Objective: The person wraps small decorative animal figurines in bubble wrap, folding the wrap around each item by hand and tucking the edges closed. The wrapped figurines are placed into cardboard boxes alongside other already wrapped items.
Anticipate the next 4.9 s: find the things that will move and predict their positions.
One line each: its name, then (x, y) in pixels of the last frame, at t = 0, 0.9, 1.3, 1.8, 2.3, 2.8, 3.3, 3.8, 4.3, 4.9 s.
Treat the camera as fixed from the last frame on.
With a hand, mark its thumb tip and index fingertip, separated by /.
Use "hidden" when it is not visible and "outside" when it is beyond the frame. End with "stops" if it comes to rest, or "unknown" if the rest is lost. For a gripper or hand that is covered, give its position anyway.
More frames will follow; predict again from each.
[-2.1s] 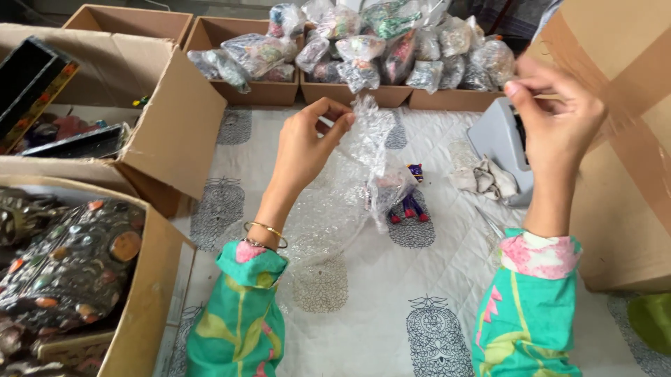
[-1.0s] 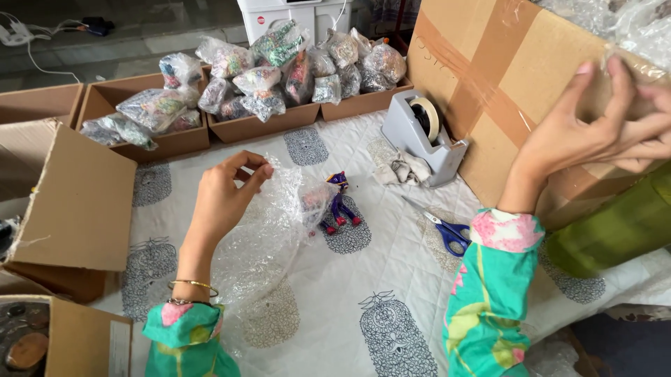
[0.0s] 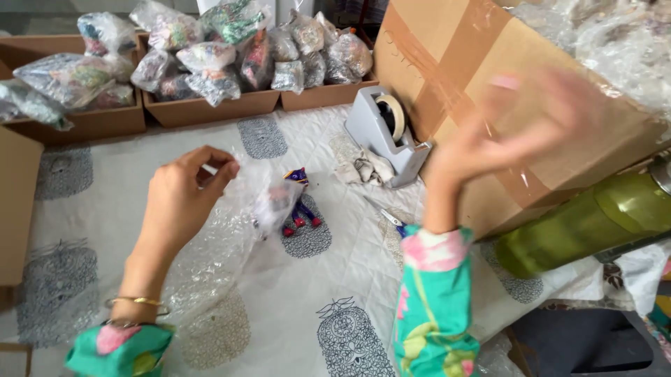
clear bubble wrap sheet: (229, 230) (308, 187) (284, 205) (240, 174) (219, 247) (259, 260) (230, 232) (245, 237) (255, 226) (255, 226)
purple painted horse figurine: (287, 202) (287, 202) (287, 202) (287, 202) (287, 202) (287, 202) (290, 205) (320, 189) (281, 216) (272, 253)
left hand: (242, 168)/(237, 162) (226, 196)/(225, 189) (187, 200)/(190, 206) (144, 171)/(163, 174) (186, 229)/(190, 193) (261, 254)/(257, 208) (266, 249)/(216, 200) (256, 310)/(252, 232) (279, 261)/(229, 185) (256, 298)/(252, 235)
right hand: (514, 80)/(568, 79) (408, 78)/(421, 63) (394, 108)/(404, 96) (212, 253)/(178, 193) (288, 254)/(273, 252) (303, 295)/(289, 292) (298, 241)/(302, 193) (333, 202)/(340, 193) (304, 244)/(336, 216) (297, 294)/(278, 232)

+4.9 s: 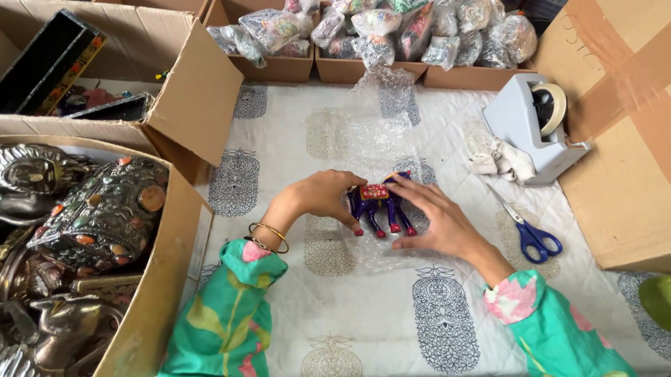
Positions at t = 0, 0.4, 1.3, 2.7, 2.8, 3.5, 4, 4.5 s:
purple painted horse figurine: (380, 203) (387, 195) (394, 210) (394, 212) (401, 199) (403, 201) (394, 208) (394, 204)
left hand: (355, 237)/(363, 185) (363, 233)/(372, 183) (336, 260)/(360, 183) (386, 248)/(378, 197) (413, 272)/(407, 232) (393, 230)/(389, 222) (381, 195)/(390, 184) (374, 246)/(378, 237)
right hand: (393, 244)/(392, 185) (403, 232)/(401, 212) (400, 254)/(395, 194) (400, 237)/(399, 184) (411, 222)/(411, 174) (410, 238)/(405, 194) (412, 210)/(413, 208) (411, 211)/(413, 197)

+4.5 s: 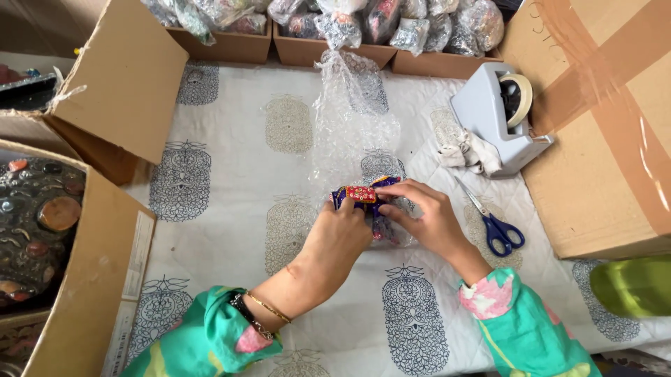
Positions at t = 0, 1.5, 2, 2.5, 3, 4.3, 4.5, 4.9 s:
clear bubble wrap sheet: (359, 152) (360, 145) (358, 148) (366, 139) (382, 184) (399, 191) (401, 191) (409, 189)
purple painted horse figurine: (366, 203) (363, 189) (377, 192) (380, 188) (388, 212) (394, 217) (395, 216) (406, 217)
left hand: (342, 246)/(347, 236) (355, 206)/(365, 194) (360, 211)/(360, 179) (364, 210)/(385, 163) (381, 214)/(382, 159) (360, 198)/(348, 170) (355, 202)/(351, 172) (393, 251)/(393, 185)
right hand: (383, 208)/(385, 193) (386, 204)/(385, 194) (378, 208)/(383, 180) (385, 197)/(388, 178) (409, 186)/(411, 165) (420, 191)/(421, 192) (419, 193)/(422, 192) (421, 184)/(431, 156)

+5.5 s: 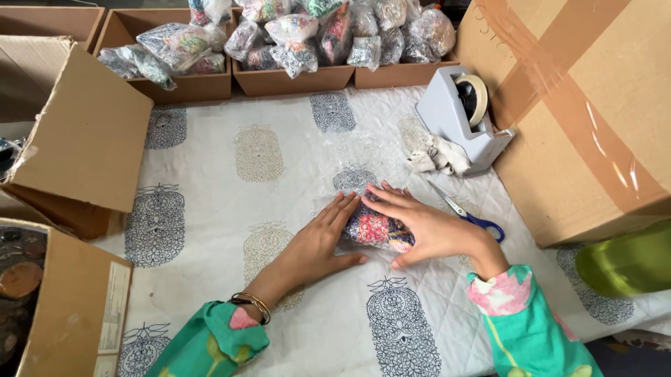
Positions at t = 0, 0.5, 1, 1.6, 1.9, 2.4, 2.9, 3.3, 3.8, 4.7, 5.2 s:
clear bubble wrap sheet: (372, 209) (379, 208) (374, 192) (371, 194) (371, 206) (371, 213) (359, 217) (367, 213) (368, 214) (375, 225) (392, 232)
purple painted horse figurine: (376, 226) (384, 219) (376, 195) (374, 193) (369, 202) (369, 209) (358, 210) (363, 208) (365, 208) (375, 225) (396, 235)
left hand: (365, 259)/(356, 196) (356, 239)/(356, 198) (355, 231)/(341, 195) (341, 213)/(328, 221) (336, 214)/(332, 218) (294, 205)/(293, 200) (356, 176)/(339, 160) (351, 167)/(338, 170) (345, 164)/(338, 149) (383, 193)/(378, 176) (385, 243)/(387, 217)
right hand: (397, 270)/(367, 194) (406, 251)/(379, 201) (398, 199)/(390, 182) (404, 179)/(397, 163) (395, 185)/(388, 183) (396, 195)/(401, 199) (392, 192)/(399, 193) (392, 197)/(399, 196) (391, 194)/(397, 201) (377, 204)/(376, 178) (387, 213)/(369, 202)

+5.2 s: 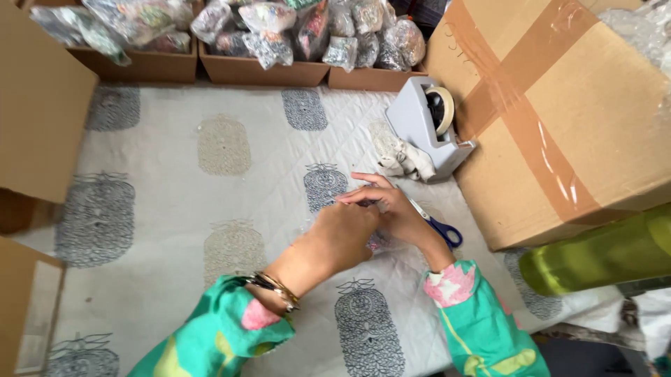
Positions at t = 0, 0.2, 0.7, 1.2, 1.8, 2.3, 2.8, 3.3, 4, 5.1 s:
clear bubble wrap sheet: (369, 236) (355, 244) (349, 240) (349, 240) (366, 214) (373, 207) (383, 220) (383, 216) (380, 208) (369, 211)
purple painted horse figurine: (373, 239) (359, 244) (354, 237) (352, 237) (363, 209) (373, 202) (380, 215) (379, 211) (374, 202) (368, 208)
left hand: (362, 246)/(365, 220) (366, 232)/(372, 209) (348, 219)/(346, 190) (346, 229)/(344, 182) (354, 218)/(330, 170) (350, 216)/(350, 171) (350, 229)/(357, 195) (350, 227)/(360, 197) (349, 223)/(353, 193) (350, 223)/(355, 192)
right hand: (364, 216)/(347, 204) (360, 217)/(352, 205) (361, 218)/(356, 211) (361, 233)/(353, 215) (375, 189)/(380, 157) (367, 206)/(384, 146) (414, 175)/(396, 150) (421, 182)/(414, 161) (415, 174)/(418, 159) (387, 190)/(375, 182)

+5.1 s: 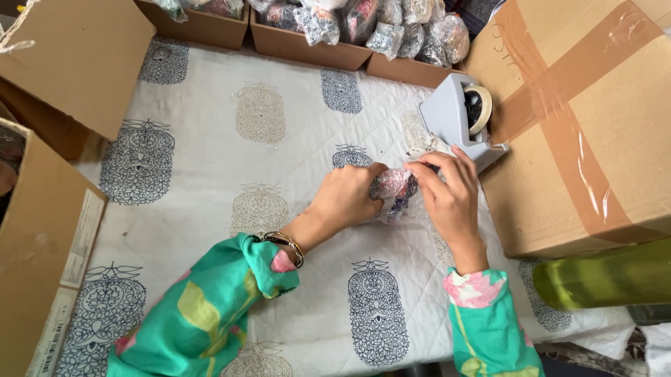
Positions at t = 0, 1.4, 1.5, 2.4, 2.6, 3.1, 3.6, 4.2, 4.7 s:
clear bubble wrap sheet: (396, 192) (396, 162) (396, 163) (388, 158) (390, 157) (387, 151) (379, 150) (376, 158) (382, 162)
purple painted horse figurine: (396, 188) (392, 158) (392, 159) (382, 154) (382, 154) (373, 148) (366, 147) (372, 155) (379, 159)
short strip of clear tape: hidden (496, 129) (500, 129) (504, 160) (501, 159) (501, 162) (494, 166) (384, 167) (381, 164)
left hand: (376, 200)/(385, 172) (362, 184)/(371, 146) (362, 183)/(370, 146) (363, 178)/(364, 143) (362, 177)/(361, 143) (360, 173)/(352, 141) (356, 170)/(345, 140) (363, 182)/(354, 151) (367, 186)/(365, 153)
right hand: (418, 174)/(409, 163) (501, 136)/(507, 133) (503, 137)/(509, 131) (503, 164)/(520, 171) (495, 166)/(511, 172) (496, 167)/(515, 173) (499, 168)/(513, 172) (387, 171)/(399, 166) (381, 169)/(397, 168)

